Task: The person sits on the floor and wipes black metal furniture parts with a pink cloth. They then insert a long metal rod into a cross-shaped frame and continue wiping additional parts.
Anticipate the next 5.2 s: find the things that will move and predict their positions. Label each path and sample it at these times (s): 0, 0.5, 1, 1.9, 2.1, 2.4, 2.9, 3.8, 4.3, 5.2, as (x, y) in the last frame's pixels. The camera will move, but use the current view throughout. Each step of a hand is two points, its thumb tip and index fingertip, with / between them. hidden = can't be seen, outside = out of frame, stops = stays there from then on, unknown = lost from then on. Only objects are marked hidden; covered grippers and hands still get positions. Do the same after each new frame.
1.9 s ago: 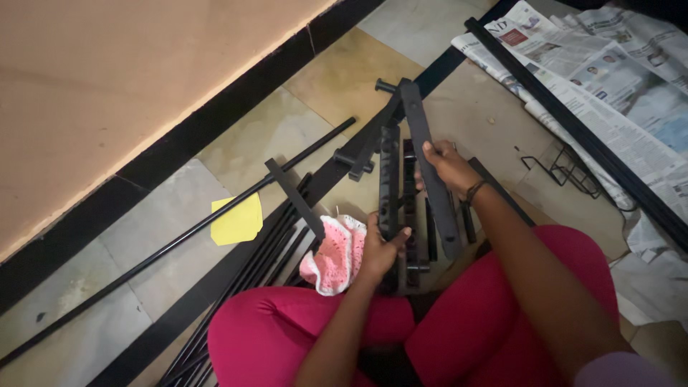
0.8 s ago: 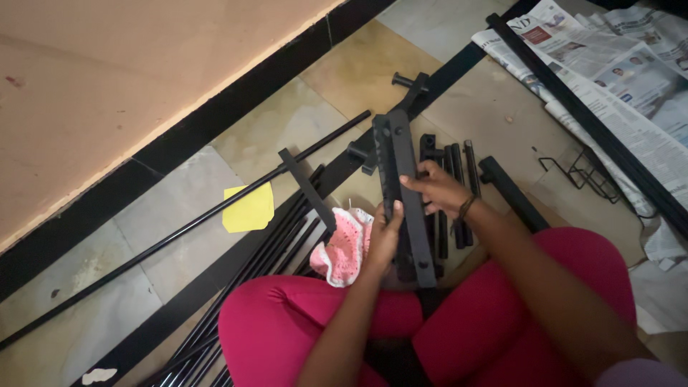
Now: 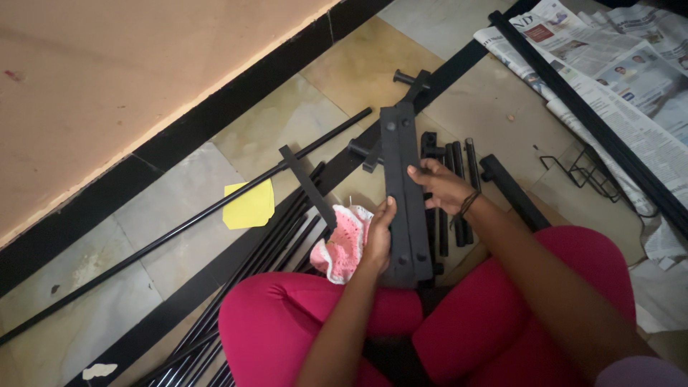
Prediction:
black plastic bar with holes: (393, 193) (392, 193) (390, 195) (390, 194) (394, 194) (398, 195) (395, 193) (425, 156) (435, 161) (402, 146)
black plastic bar with holes: (413, 193) (413, 194) (413, 194) (410, 194) (413, 192) (418, 190) (415, 193) (443, 161) (449, 170) (420, 154)
left hand: (390, 199)/(404, 194) (390, 198)/(403, 194) (398, 200)/(400, 195) (420, 217)/(403, 195) (422, 216)/(409, 197) (410, 205)/(412, 200) (392, 199)/(408, 200) (385, 197)/(397, 192) (379, 201)/(386, 197) (379, 209)/(383, 200)
right hand: (410, 166)/(415, 165) (408, 169)/(412, 167) (405, 172)/(415, 167) (396, 192)/(397, 189) (401, 188)/(396, 186) (405, 184)/(402, 180) (402, 182)/(397, 185) (435, 147)/(425, 149) (437, 149)/(430, 149) (433, 129)/(415, 138)

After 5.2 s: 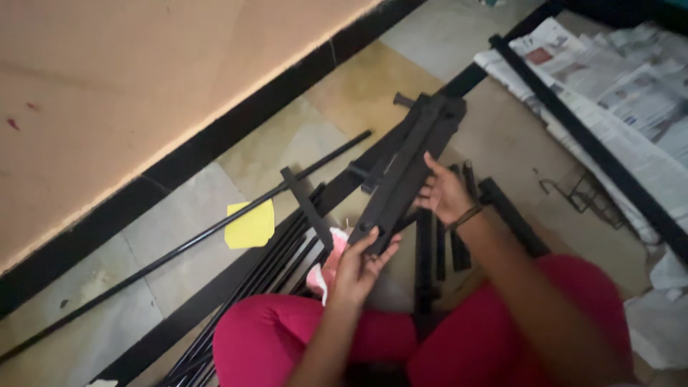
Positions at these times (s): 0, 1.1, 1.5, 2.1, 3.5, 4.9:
black plastic bar with holes: (400, 170) (380, 69) (372, 76) stops
black plastic bar with holes: (417, 177) (393, 75) (382, 83) stops
pink crocheted cloth: (327, 269) (327, 269) (327, 269) (357, 286) (388, 299) (377, 293)
black plastic bar with sockets: (425, 245) (425, 245) (425, 245) (427, 235) (504, 210) (504, 210)
black crossbar frame with long rods: (307, 207) (307, 207) (307, 207) (307, 207) (307, 207) (322, 221)
left hand: (374, 233)/(379, 224) (370, 97)/(337, 94) (340, 208)/(329, 192) (360, 270)/(356, 261) (391, 297)/(401, 290) (342, 283)/(335, 279)
right hand: (427, 155)/(411, 163) (429, 156)/(412, 163) (419, 170)/(416, 171) (417, 238)/(432, 236) (429, 234)/(411, 213) (386, 244)/(395, 242)

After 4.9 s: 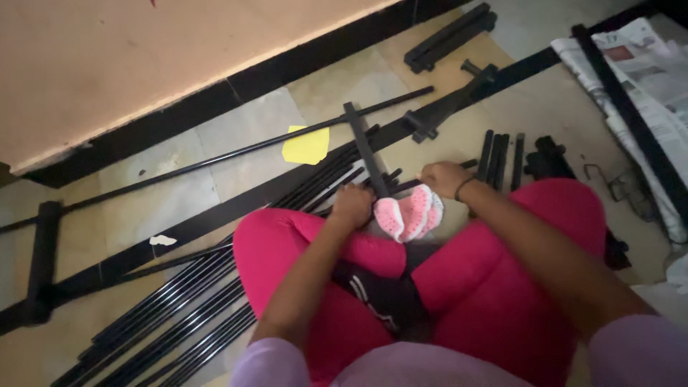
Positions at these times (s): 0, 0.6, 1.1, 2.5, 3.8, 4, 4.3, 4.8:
short black metal tube: (439, 174) (441, 162) (448, 161) (442, 133) (438, 134) (442, 142) (432, 140) (429, 132)
black crossbar frame with long rods: (367, 152) (369, 146) (370, 145) (365, 122) (358, 124) stops
left hand: (371, 201)/(366, 199) (374, 187)/(366, 171) (374, 201)/(368, 181) (371, 164)/(364, 159) (367, 125)/(356, 125) (366, 129)/(350, 129) (364, 128)/(346, 124) (363, 130)/(353, 129)
right hand: (419, 180)/(427, 182) (415, 169)/(405, 177) (433, 149)/(417, 158) (431, 131)/(420, 139) (421, 124)/(417, 140) (433, 136)/(421, 141) (413, 127)/(395, 131) (410, 131)/(412, 153)

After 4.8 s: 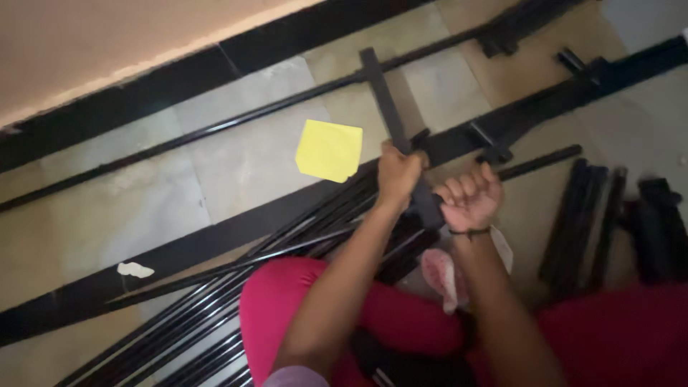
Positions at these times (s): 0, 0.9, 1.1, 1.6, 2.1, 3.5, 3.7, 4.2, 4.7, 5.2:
short black metal tube: (514, 172) (507, 172) (504, 170) (499, 172) (477, 176) hidden hidden hidden (464, 180) (464, 180)
short black metal tube: (432, 49) (432, 49) (432, 49) (432, 49) (432, 49) (422, 48) (418, 39) (414, 29) (407, 39) (430, 42)
black crossbar frame with long rods: (399, 138) (394, 140) (395, 138) (393, 139) (389, 147) (390, 130) (388, 123) (391, 131) (395, 145) (405, 154)
left hand: (420, 158)/(402, 151) (415, 158)/(393, 151) (413, 154)/(388, 146) (411, 158)/(389, 146) (408, 160)/(380, 159) (414, 134)/(378, 126) (406, 134)/(387, 129) (406, 141)/(382, 134) (409, 141)/(382, 142) (338, 100)/(335, 76)
right hand: (485, 167)/(483, 196) (495, 155)/(486, 181) (497, 165)/(468, 170) (518, 169)/(486, 182) (478, 181)/(483, 170) (444, 40)/(417, 50) (438, 37)/(423, 53) (423, 39)/(421, 56) (393, 87)/(391, 70) (407, 96)/(413, 96)

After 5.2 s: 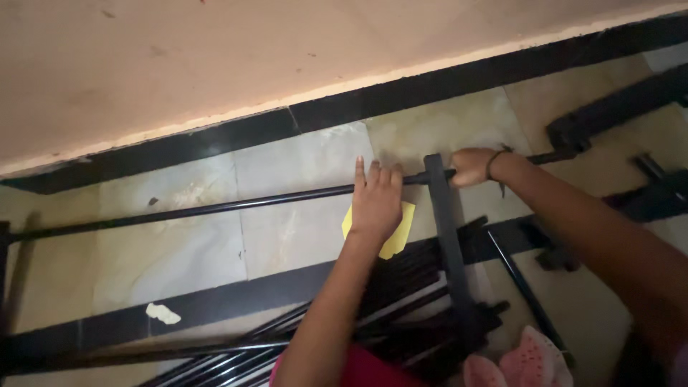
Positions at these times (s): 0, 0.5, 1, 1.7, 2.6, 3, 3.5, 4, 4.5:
short black metal tube: (513, 163) (512, 183) (509, 186) (505, 180) (503, 180) (503, 172) (506, 173) (480, 174) (496, 167)
black crossbar frame with long rods: (453, 249) (456, 264) (463, 256) (469, 252) (450, 261) (447, 264) (450, 265) (447, 265) (447, 259)
left hand: (392, 187)/(392, 163) (380, 140)/(379, 115) (193, 363)/(183, 350) (238, 347)/(233, 341) (405, 192)/(405, 177) stops
right hand: (459, 185)/(465, 185) (454, 202)/(449, 186) (458, 199)/(455, 177) (457, 196)/(458, 178) (459, 200)/(446, 175) (446, 185)/(453, 179) (453, 197)/(463, 196) (445, 203)/(461, 204) (445, 182)/(448, 175)

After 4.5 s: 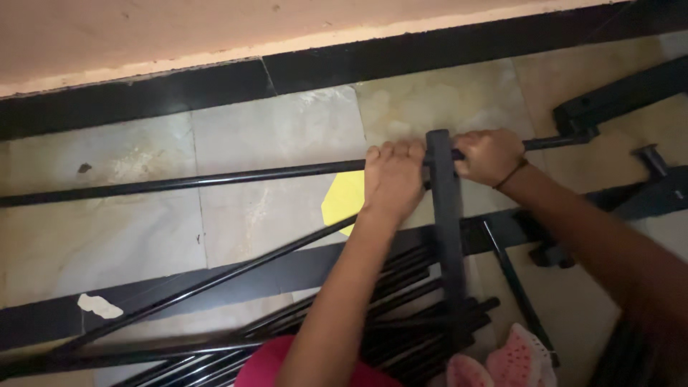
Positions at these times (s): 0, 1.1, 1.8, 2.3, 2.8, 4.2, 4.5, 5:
short black metal tube: (521, 146) (511, 151) (521, 150) (523, 150) (519, 156) (518, 159) (513, 159) (582, 200)
black crossbar frame with long rods: (449, 236) (444, 241) (442, 241) (440, 237) (441, 240) (437, 240) (434, 241) (430, 243)
left hand: (414, 169)/(417, 148) (413, 175)/(412, 153) (413, 171)/(412, 153) (419, 167)/(410, 152) (422, 171)/(413, 153) (415, 170)/(406, 158) (411, 173)/(407, 155) (410, 176)/(406, 148)
right hand: (454, 157)/(457, 149) (457, 177)/(473, 174) (454, 171)/(461, 168) (453, 167)/(459, 147) (452, 163)/(474, 170) (453, 174)/(469, 158) (454, 154)/(476, 172) (552, 203)/(545, 196)

